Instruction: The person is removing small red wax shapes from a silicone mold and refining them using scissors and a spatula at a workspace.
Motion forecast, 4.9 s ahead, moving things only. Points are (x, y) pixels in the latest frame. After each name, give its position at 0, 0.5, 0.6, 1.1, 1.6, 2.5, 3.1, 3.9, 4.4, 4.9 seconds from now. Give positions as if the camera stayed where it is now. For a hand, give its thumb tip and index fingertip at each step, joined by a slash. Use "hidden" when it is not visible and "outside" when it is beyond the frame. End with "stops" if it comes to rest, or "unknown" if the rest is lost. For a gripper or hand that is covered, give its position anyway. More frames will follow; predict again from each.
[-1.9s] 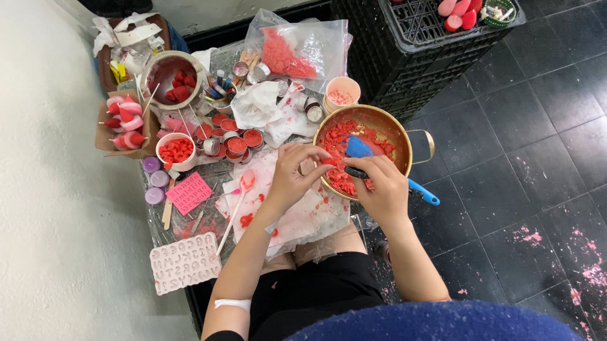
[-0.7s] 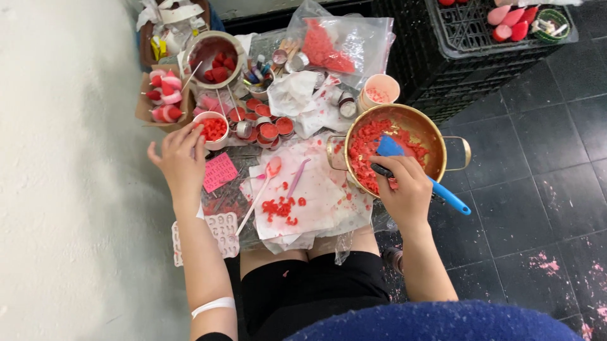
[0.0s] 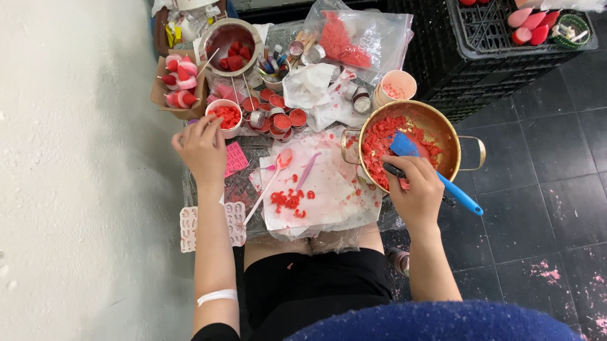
black-handled scissors: (394, 170) (387, 173) (384, 173) (373, 181) (384, 183) (403, 186) (407, 196) (411, 193) (409, 183) (409, 182)
small red wax shape: (311, 194) (309, 195) (308, 190) (349, 167) (362, 159) (391, 163) (411, 164) (409, 158) (412, 141) (411, 141)
left hand: (221, 125)/(220, 121) (308, 199)/(308, 191) (308, 195)/(309, 188) (345, 175)/(346, 159) (353, 170)/(357, 148) (376, 173)/(380, 153) (390, 175)/(397, 159) (387, 173)/(393, 153) (388, 162)/(394, 145) (388, 164)/(396, 144)
right hand: (390, 170)/(387, 158) (389, 174)/(382, 160) (387, 174)/(380, 160) (370, 180)/(372, 170) (381, 180)/(385, 170) (388, 173)/(402, 172) (401, 175)/(404, 171) (399, 168)/(405, 168) (401, 159)/(403, 158) (399, 158)/(403, 157)

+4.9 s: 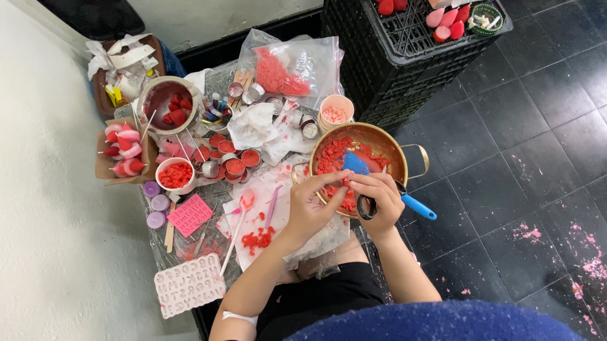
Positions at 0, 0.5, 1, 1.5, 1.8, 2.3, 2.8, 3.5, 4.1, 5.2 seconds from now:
black-handled scissors: (365, 205) (366, 201) (366, 186) (363, 191) (370, 194) (371, 196) (374, 197) stops
small red wax shape: (346, 181) (348, 182) (336, 173) (331, 174) (337, 175) (343, 178) (345, 178) stops
left hand: (344, 190)/(346, 171) (346, 190)/(347, 172) (335, 183)/(336, 166) (330, 179)/(331, 169) (333, 180)/(336, 168) (336, 181)/(341, 173) (339, 181)/(341, 163) (338, 182)/(342, 173) (339, 181)/(337, 158) (341, 182)/(343, 161)
right hand: (352, 183)/(355, 183) (352, 182)/(355, 180) (365, 179)/(354, 161) (356, 179)/(352, 171) (353, 180)/(353, 176) (353, 181)/(355, 179) (357, 180)/(359, 180) (354, 181)/(358, 180) (358, 180)/(360, 178) (359, 178)/(361, 176)

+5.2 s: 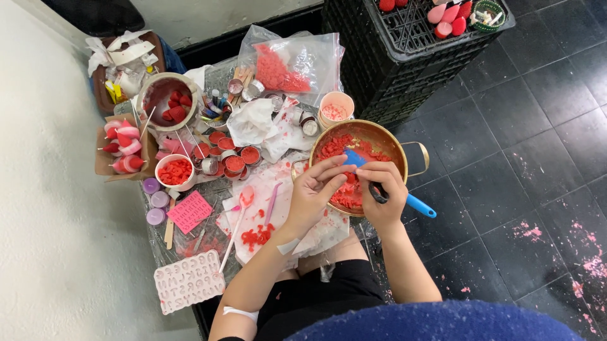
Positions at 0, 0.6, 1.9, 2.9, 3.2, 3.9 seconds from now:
black-handled scissors: (377, 191) (378, 186) (360, 191) (353, 193) (354, 191) (349, 205)
small red wax shape: (350, 176) (325, 172) (258, 198) (172, 174) hidden hidden
left hand: (342, 179)/(344, 158) (320, 180)/(319, 156) (256, 203)/(258, 195) (174, 176)/(168, 170) (205, 201)/(199, 193) (256, 237)/(253, 227)
right hand: (360, 174)/(362, 172) (364, 170)/(362, 164) (346, 174)/(345, 173) (337, 176)/(336, 175) (339, 174)/(338, 173) (334, 187)/(332, 187)

